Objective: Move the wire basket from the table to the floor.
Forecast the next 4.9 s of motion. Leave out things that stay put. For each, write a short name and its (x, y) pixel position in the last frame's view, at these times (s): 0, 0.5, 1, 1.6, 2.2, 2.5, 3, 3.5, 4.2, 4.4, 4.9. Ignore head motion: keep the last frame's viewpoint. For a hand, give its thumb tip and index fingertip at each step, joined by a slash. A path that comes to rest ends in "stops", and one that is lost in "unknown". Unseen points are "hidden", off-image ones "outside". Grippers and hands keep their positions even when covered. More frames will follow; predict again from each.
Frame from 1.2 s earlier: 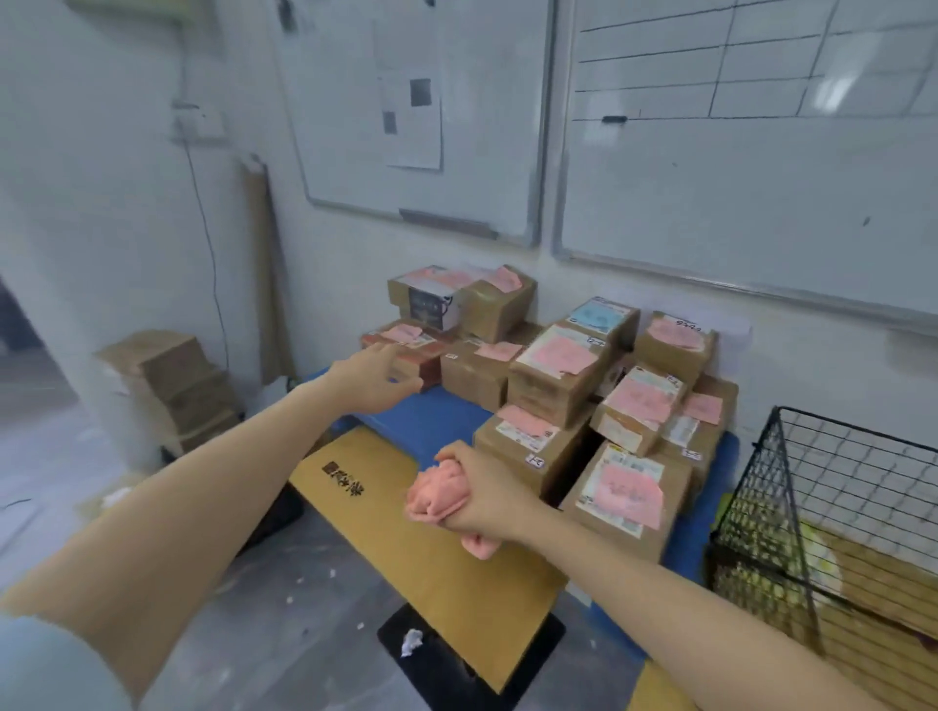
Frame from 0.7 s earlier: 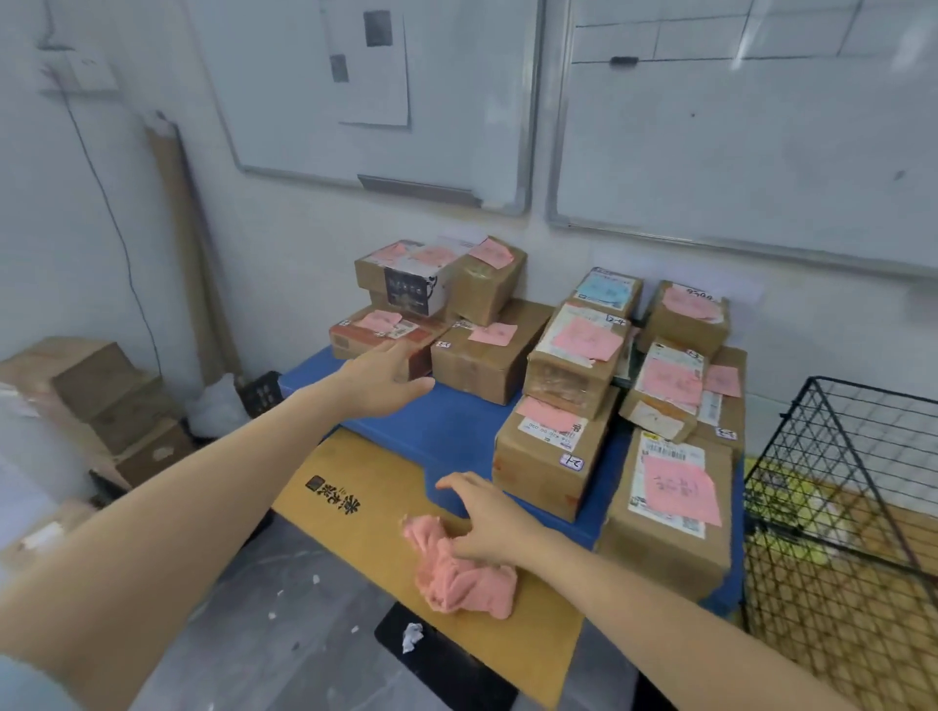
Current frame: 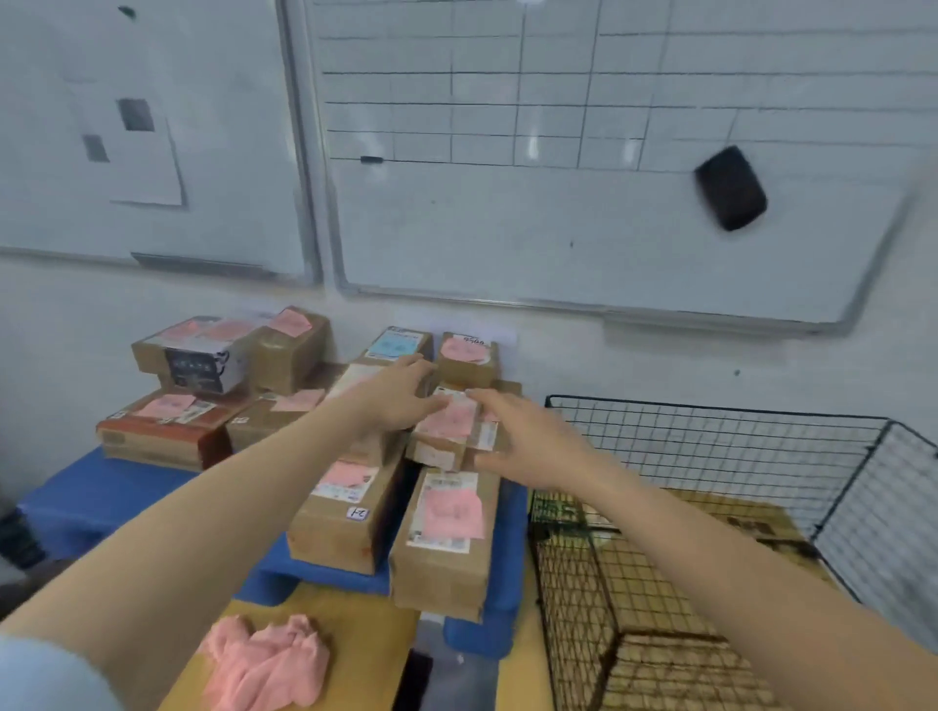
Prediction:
black wire basket: (718, 564) (718, 564) (703, 527) (707, 542) (706, 557) (709, 563) (708, 565) (760, 545) (767, 566) stops
left hand: (448, 397)/(438, 368) (661, 405)/(638, 371) (660, 400)/(618, 386) (641, 410)/(622, 393) (646, 431)/(618, 410) (646, 443)/(617, 417) (752, 444)/(703, 424) (873, 446)/(850, 406) (738, 455)/(695, 404) (735, 433)/(689, 395) (707, 445)/(692, 385)
right hand: (470, 451)/(464, 382) (742, 414)/(738, 364) (812, 422)/(798, 402) (781, 420)/(753, 412) (776, 435)/(766, 436) (782, 447)/(764, 431) (859, 432)/(831, 419) (889, 438)/(880, 410) (798, 429)/(800, 411) (787, 428)/(773, 404) (874, 458)/(888, 424)

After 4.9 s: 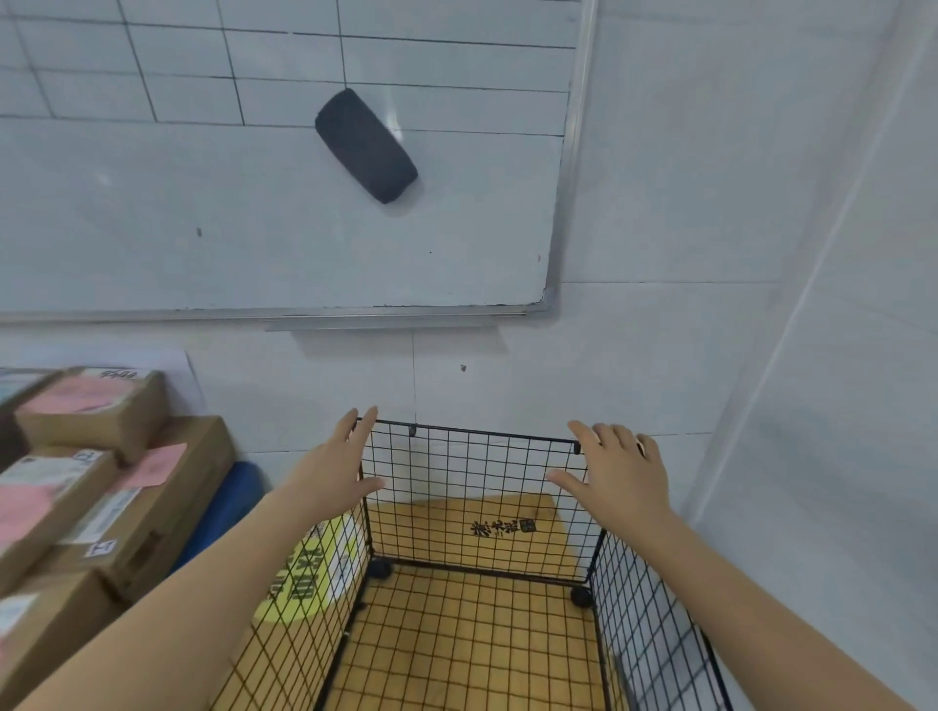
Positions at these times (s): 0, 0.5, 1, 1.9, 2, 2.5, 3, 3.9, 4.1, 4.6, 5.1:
black wire basket: (476, 601) (467, 637) (453, 664) outside outside hidden hidden hidden hidden hidden hidden
left hand: (388, 476)/(373, 401) (357, 514)/(332, 423) (341, 556)/(310, 437) outside unknown
right hand: (548, 462)/(572, 415) (586, 514)/(649, 439) (575, 544)/(630, 450) outside/(629, 507) outside/(613, 550) unknown

